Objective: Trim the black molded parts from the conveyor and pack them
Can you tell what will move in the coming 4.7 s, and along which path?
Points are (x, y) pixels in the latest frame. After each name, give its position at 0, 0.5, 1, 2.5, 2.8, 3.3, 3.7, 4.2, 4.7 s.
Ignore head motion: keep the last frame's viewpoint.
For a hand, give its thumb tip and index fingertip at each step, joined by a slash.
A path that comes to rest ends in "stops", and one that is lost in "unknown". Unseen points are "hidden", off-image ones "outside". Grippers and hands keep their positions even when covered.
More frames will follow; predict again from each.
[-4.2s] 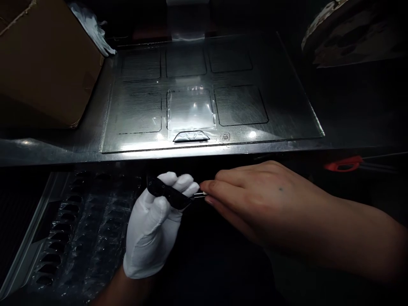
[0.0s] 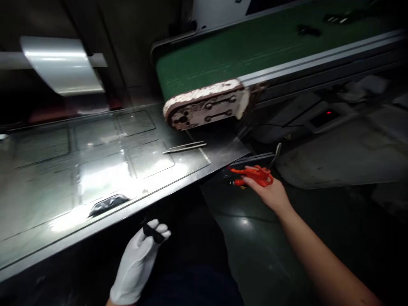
black molded part: (153, 232) (92, 260) (80, 267) (109, 185) stops
black molded part: (108, 204) (108, 204) (108, 204) (108, 204) (108, 204) (108, 204) (108, 204) (116, 200) (115, 205)
slim utility knife: (185, 147) (185, 147) (185, 147) (181, 153) (188, 149) (98, 193) (162, 169) (176, 149) (182, 152)
red-handled cutters: (254, 176) (234, 171) stops
left hand: (151, 233)/(154, 221) (64, 283)/(75, 250) (79, 267)/(92, 240) unknown
right hand: (246, 177)/(245, 172) (176, 208)/(177, 209) (93, 265)/(92, 267) (184, 153)/(182, 151) (185, 150)/(187, 150) (98, 193)/(99, 191) (164, 169)/(164, 169) (178, 153)/(171, 145) (180, 186)/(170, 180)

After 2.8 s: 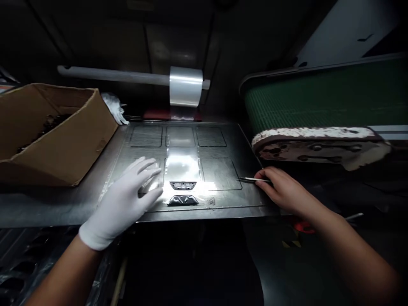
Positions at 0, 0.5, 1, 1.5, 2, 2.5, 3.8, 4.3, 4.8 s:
black molded part: (183, 200) (183, 200) (183, 200) (186, 201) (185, 206) (196, 239) (66, 253) hidden hidden
slim utility knife: (258, 180) (180, 191) (233, 191) (246, 175) (254, 181) stops
left hand: (163, 188)/(164, 172) (165, 193)/(167, 190) (167, 195)/(168, 185) (184, 207)/(192, 206) (178, 205)/(189, 204) (179, 229)/(192, 233) (59, 251)/(63, 251) (68, 242)/(67, 248) (150, 238)/(151, 226)
right hand: (257, 181)/(256, 180) (183, 191)/(179, 189) (239, 193)/(234, 191) (250, 181)/(244, 170) (256, 219)/(251, 209) (218, 252)/(207, 250) unknown

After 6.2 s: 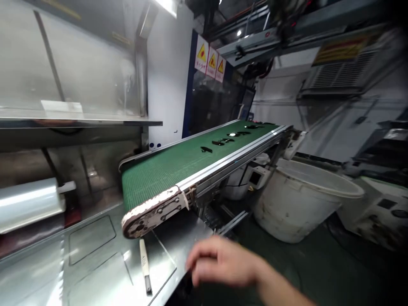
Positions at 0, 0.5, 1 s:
black molded part: (206, 150) (166, 210) hidden
right hand: (190, 271)/(187, 267) (191, 150)/(194, 146) outside

